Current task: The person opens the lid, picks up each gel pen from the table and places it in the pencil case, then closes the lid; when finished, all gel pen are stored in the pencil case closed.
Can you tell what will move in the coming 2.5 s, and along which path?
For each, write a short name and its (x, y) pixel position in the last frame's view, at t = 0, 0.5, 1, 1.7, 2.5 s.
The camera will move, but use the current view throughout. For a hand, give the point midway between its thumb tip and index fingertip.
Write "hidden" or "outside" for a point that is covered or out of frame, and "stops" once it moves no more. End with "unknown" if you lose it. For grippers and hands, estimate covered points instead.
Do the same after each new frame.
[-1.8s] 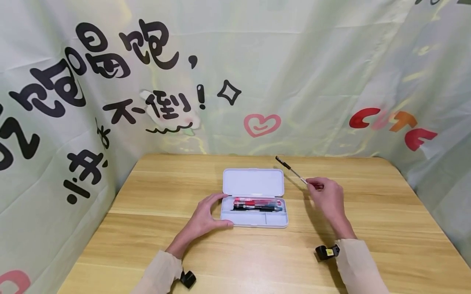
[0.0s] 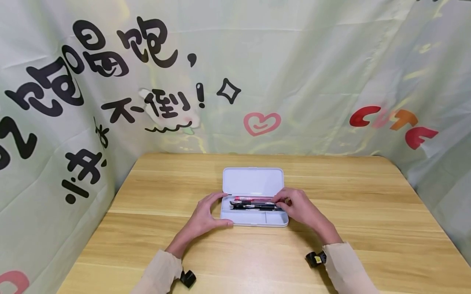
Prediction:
pale lavender pencil case lid: (253, 181) (253, 181) (253, 181) (254, 187) (254, 207)
right hand: (279, 205) (283, 194) (289, 191) (291, 188) (285, 203)

